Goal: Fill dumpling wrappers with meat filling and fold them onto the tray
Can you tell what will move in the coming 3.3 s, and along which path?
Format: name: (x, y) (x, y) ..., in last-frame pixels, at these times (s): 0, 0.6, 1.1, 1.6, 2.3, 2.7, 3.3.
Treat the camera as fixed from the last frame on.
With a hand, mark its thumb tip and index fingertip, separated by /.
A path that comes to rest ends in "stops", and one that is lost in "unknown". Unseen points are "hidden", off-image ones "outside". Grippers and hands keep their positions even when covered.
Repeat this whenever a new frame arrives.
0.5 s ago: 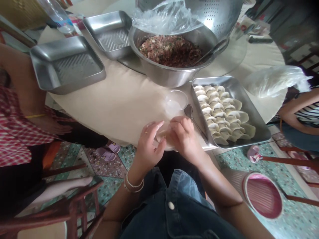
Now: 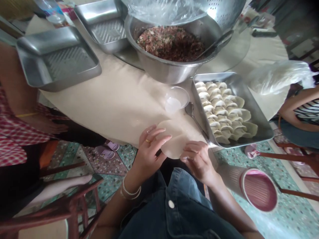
round dumpling wrapper: (174, 143) (171, 140) (169, 138) (173, 140) (160, 139) (158, 139) (160, 140)
long metal spoon: (214, 45) (214, 45) (214, 45) (214, 45) (203, 18) (196, 26) (193, 31)
left hand: (162, 146)/(170, 137) (164, 146)/(157, 138) (168, 146)/(165, 124) (161, 137)/(173, 128) (144, 130)/(157, 127) (144, 131)/(149, 120) (145, 132)/(151, 121)
right hand: (183, 158)/(182, 156) (178, 152)/(173, 150) (181, 143)/(171, 126) (194, 95)/(192, 92) outside/(211, 23) (196, 12)/(203, 30) (198, 16)/(197, 30)

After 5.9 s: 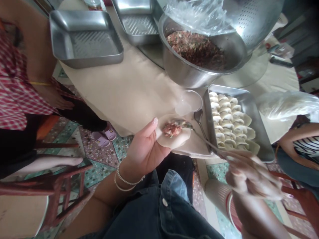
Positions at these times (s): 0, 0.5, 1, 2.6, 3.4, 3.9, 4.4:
round dumpling wrapper: (173, 133) (170, 132) (173, 138) (164, 125) (168, 129) (160, 125) (165, 129)
left hand: (158, 118)/(174, 109) (157, 119)/(175, 112) (159, 125)/(177, 122) (150, 115)/(158, 99) (151, 117)/(167, 107) (141, 116)/(155, 104) (149, 117)/(170, 112)

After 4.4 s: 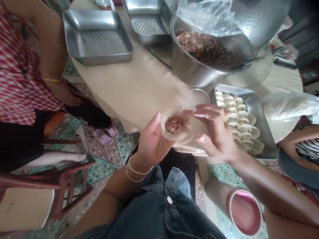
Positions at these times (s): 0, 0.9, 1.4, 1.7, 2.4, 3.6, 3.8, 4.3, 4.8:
round dumpling wrapper: (175, 125) (178, 128) (177, 125) (180, 129) (189, 138) (196, 134) (195, 134) (193, 139) (196, 133)
left hand: (160, 113)/(180, 108) (160, 113)/(185, 110) (157, 112)/(184, 109) (160, 113)/(185, 110) (172, 119)/(198, 119) (178, 125)/(199, 119) (180, 131)/(202, 119) (182, 131)/(201, 123) (204, 158)/(196, 119)

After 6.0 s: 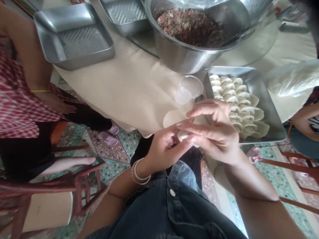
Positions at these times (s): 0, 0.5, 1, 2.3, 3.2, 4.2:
round dumpling wrapper: (184, 135) (176, 132) (178, 131) (176, 132) (174, 135) (185, 143)
left hand: (193, 143)/(195, 124) (184, 135)/(191, 125) (181, 133)/(185, 128) (178, 130)/(184, 131) (169, 118)/(183, 115) (181, 125)/(198, 127)

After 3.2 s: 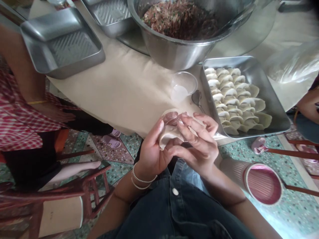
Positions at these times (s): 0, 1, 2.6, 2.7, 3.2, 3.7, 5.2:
round dumpling wrapper: (171, 135) (183, 143) hidden (251, 67) (248, 75) (248, 75) hidden
round dumpling wrapper: (170, 113) (170, 113) (170, 113) (170, 113) (170, 113) (173, 125) (158, 114)
left hand: (163, 119)/(177, 116) (176, 125)/(195, 126) (167, 122)/(178, 116) (167, 123)/(175, 117) (160, 119)/(158, 110) (165, 120)/(166, 110) (151, 107)/(154, 104)
right hand: (171, 143)/(175, 128) (182, 153)/(172, 154) unknown

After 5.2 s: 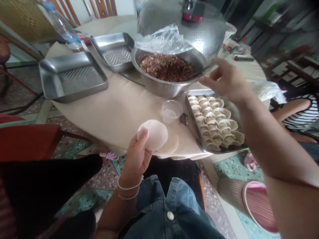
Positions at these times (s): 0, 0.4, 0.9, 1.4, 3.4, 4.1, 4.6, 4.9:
round dumpling wrapper: (153, 135) (150, 136) (154, 138) (156, 137) (157, 139) (158, 141) (158, 142) (157, 146)
long metal spoon: (203, 70) (189, 58) (189, 63) (200, 57) (184, 151) (197, 125) (210, 96) (188, 73)
left hand: (147, 128)/(149, 125) (138, 129)/(146, 126) (140, 131)/(149, 126) (143, 128)/(153, 124) (147, 131)/(159, 122) (152, 132)/(165, 126) (150, 134)/(162, 129) (146, 137)/(158, 128)
right hand: (200, 79)/(209, 63) (192, 48)/(195, 59) (184, 54)/(189, 61) (219, 42)/(210, 48) (202, 169)/(193, 168) unknown

